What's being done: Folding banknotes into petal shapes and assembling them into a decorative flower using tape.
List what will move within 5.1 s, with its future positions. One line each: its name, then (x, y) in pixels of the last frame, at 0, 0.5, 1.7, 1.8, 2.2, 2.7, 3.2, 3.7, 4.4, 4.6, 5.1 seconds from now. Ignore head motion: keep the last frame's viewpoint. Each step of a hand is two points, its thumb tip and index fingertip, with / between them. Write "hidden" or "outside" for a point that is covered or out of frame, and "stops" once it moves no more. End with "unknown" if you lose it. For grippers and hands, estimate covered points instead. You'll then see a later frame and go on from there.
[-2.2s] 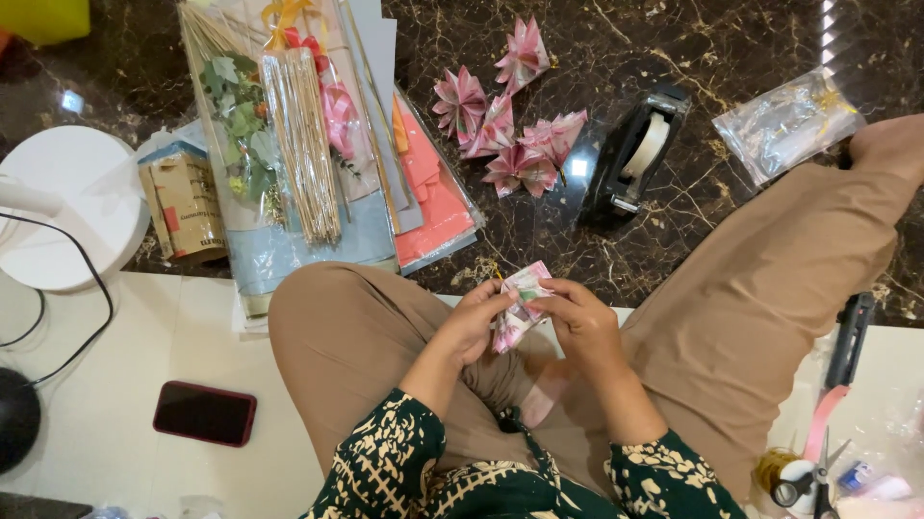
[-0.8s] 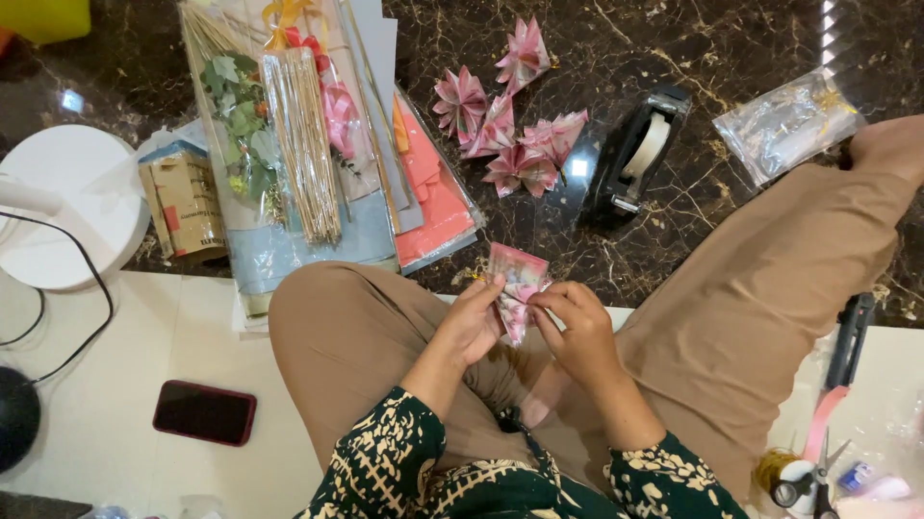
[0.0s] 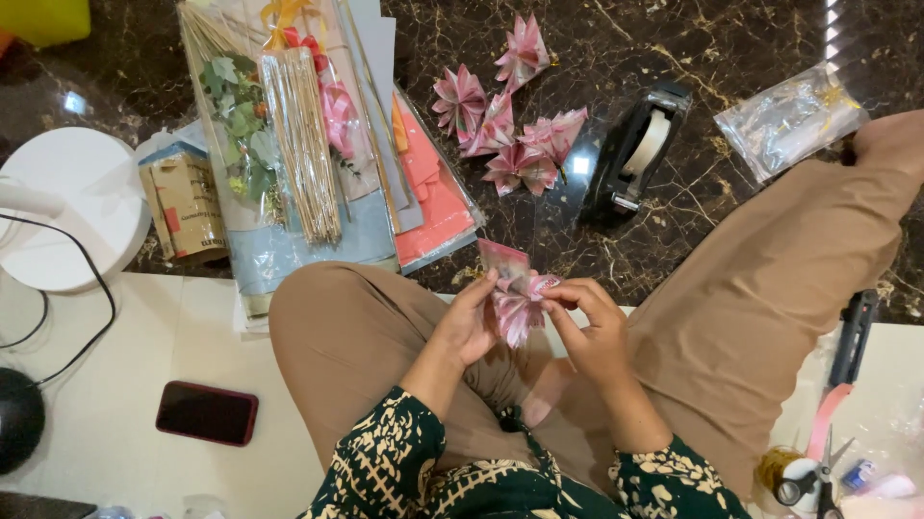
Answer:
left hand: (495, 269)/(501, 278) (499, 280)/(505, 273) (487, 264)/(500, 271) (488, 262)/(504, 268) (484, 273)/(507, 271) (482, 266)/(507, 265) (481, 263)/(498, 271) (479, 275)/(513, 258) (482, 277)/(504, 251) stops
right hand: (543, 302)/(543, 294) (528, 307)/(530, 306) (634, 208)/(643, 205) (630, 207)/(638, 203) (628, 207)/(639, 203) (623, 220)/(633, 221) (622, 219)/(630, 222) (627, 226)/(631, 228) (549, 310)/(547, 296) (539, 319)/(539, 292) (532, 320)/(550, 317)

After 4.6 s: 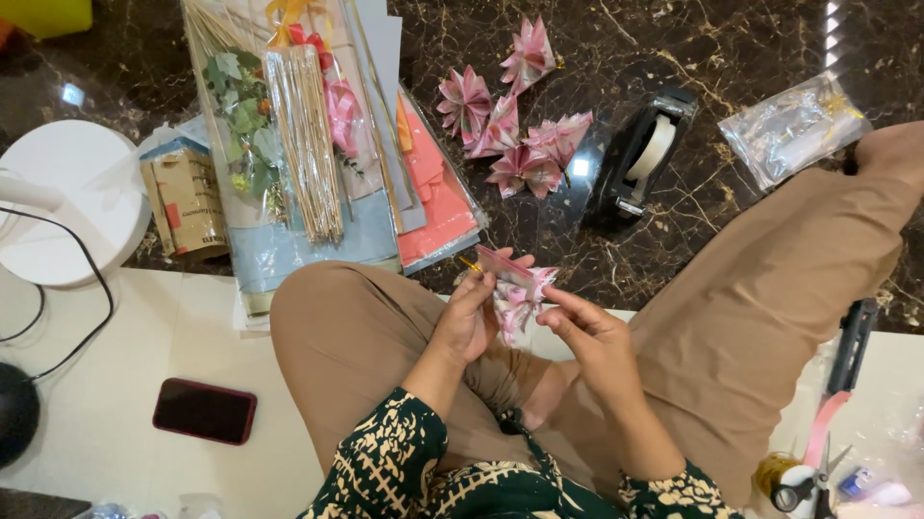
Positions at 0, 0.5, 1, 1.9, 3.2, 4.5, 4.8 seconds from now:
left hand: (488, 276)/(507, 249) (490, 279)/(509, 252) (494, 281)/(513, 254) (499, 282)/(517, 255) (481, 263)/(487, 267) (506, 266)/(503, 288) (505, 271)/(500, 291)
right hand: (544, 319)/(544, 291) (537, 320)/(555, 317) (535, 317)/(558, 315) (534, 320)/(553, 318) (549, 306)/(560, 303) (540, 307)/(541, 288) (546, 300)/(543, 289)

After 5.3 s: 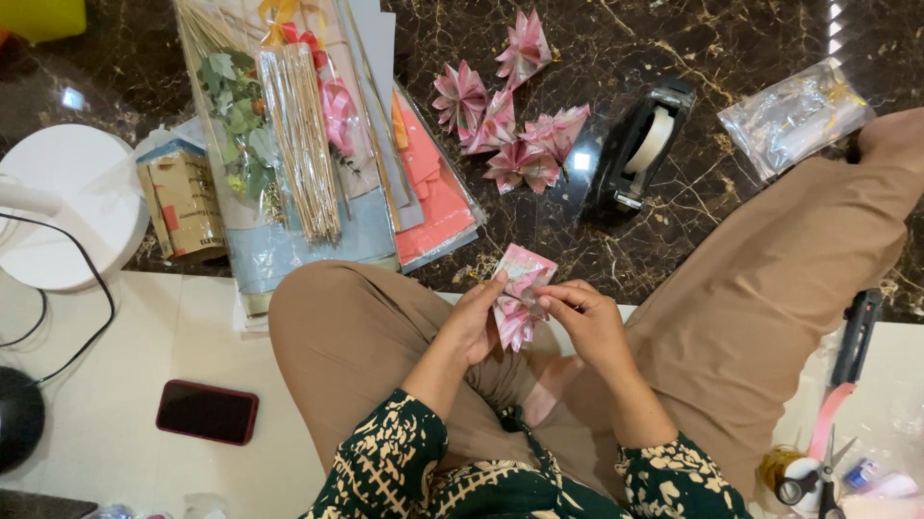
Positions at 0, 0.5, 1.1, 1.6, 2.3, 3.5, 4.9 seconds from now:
left hand: (501, 271)/(497, 289) (503, 271)/(498, 289) (514, 277)/(512, 275) (511, 278)/(511, 268) (503, 287)/(504, 251) (509, 296)/(516, 283) (509, 290)/(522, 281)

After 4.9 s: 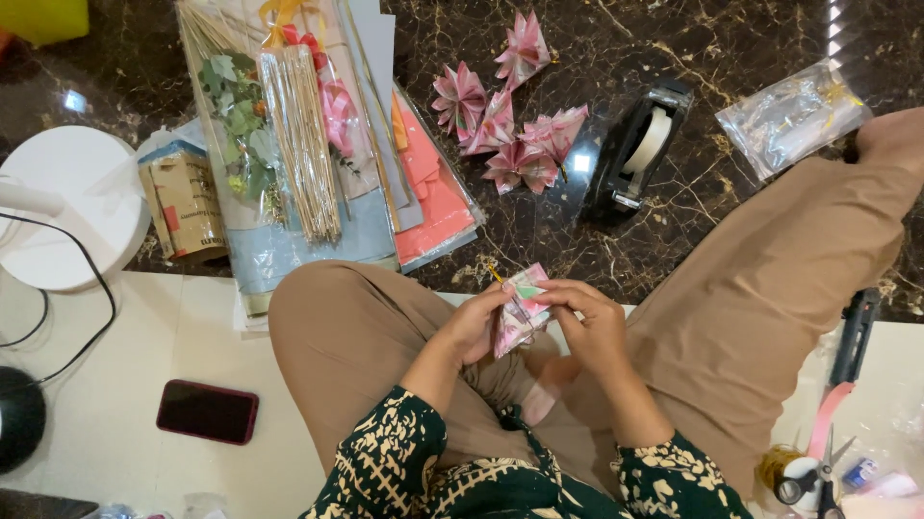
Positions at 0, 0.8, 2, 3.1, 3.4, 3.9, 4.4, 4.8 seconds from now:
pink folded banknote flower: (520, 308) (524, 308) (526, 280) (540, 277) (540, 278) (540, 277) (540, 293) (534, 289)
left hand: (509, 290)/(522, 281) (503, 276)/(516, 274) (495, 271)/(505, 255) (514, 285)/(520, 260) (515, 288)/(524, 264) (514, 285)/(523, 263) (513, 286)/(527, 269) (505, 285)/(517, 265)
right hand: (555, 303)/(539, 303) (572, 286)/(543, 283) (512, 312)/(516, 309) (545, 299)/(551, 277) (550, 300)/(549, 287) (552, 294)/(556, 281) (570, 283)/(583, 274) (553, 292)/(579, 275)

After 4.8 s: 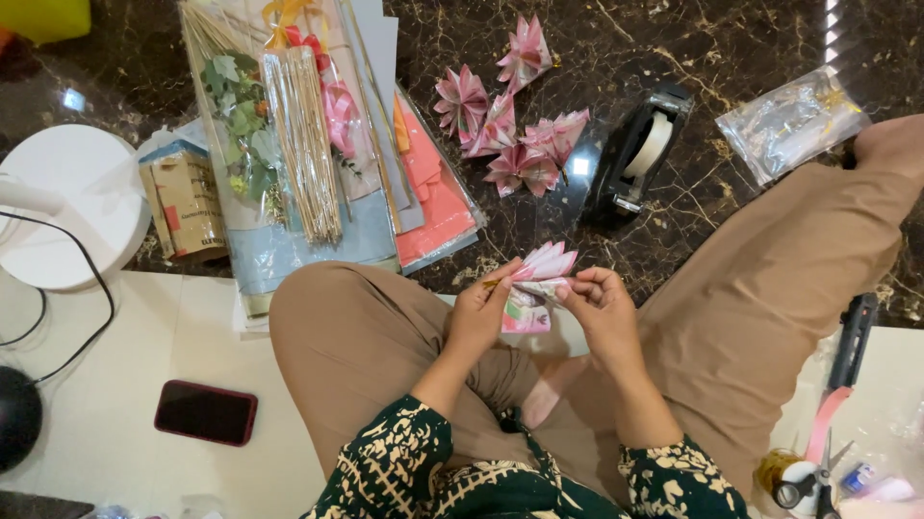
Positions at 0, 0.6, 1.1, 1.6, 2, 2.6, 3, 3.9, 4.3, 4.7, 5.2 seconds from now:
pink folded banknote flower: (536, 288) (537, 311) (530, 328) (523, 321) (524, 302) (527, 303) (524, 307) (529, 299) (528, 290) (532, 298) (527, 306)
left hand: (507, 284)/(519, 264) (531, 305)/(535, 282) (518, 305)/(534, 291) (512, 291)/(530, 286) (496, 280)/(513, 268) (493, 288)/(513, 263) (494, 290)/(511, 260) (505, 281)/(521, 274) (497, 279)/(517, 273) (503, 281)/(524, 275) (507, 285)/(527, 281)
right hand: (555, 292)/(581, 275) (540, 308)/(554, 284) (564, 299)/(551, 298) (545, 305)/(544, 318) (588, 298)/(591, 286) (561, 310)/(569, 295) (562, 319)/(568, 309) (539, 317)/(540, 310) (527, 319)/(529, 317) (556, 302)/(550, 294) (534, 314)/(539, 296)

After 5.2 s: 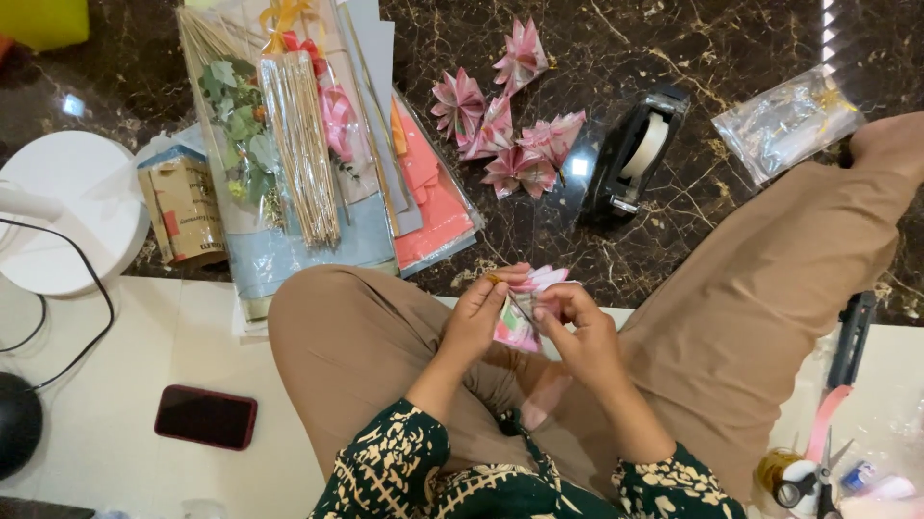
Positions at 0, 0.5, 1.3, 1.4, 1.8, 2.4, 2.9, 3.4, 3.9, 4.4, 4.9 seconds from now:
left hand: (505, 285)/(526, 280) (493, 275)/(515, 270) (498, 281)/(522, 285) (499, 282)/(521, 286) (512, 294)/(523, 275) (522, 296)/(524, 272) (494, 285)/(505, 270) (504, 293)/(512, 274) (497, 289)/(508, 271) (485, 280)/(500, 261) (485, 278)/(498, 261)
right hand: (532, 314)/(537, 296) (547, 314)/(538, 294) (546, 305)/(551, 297) (546, 304)/(555, 297) (552, 309)/(558, 301) (551, 312)/(558, 310) (567, 303)/(568, 292) (548, 303)/(548, 299) (568, 290)/(566, 280) (631, 208)/(639, 202) (629, 208)/(638, 205)

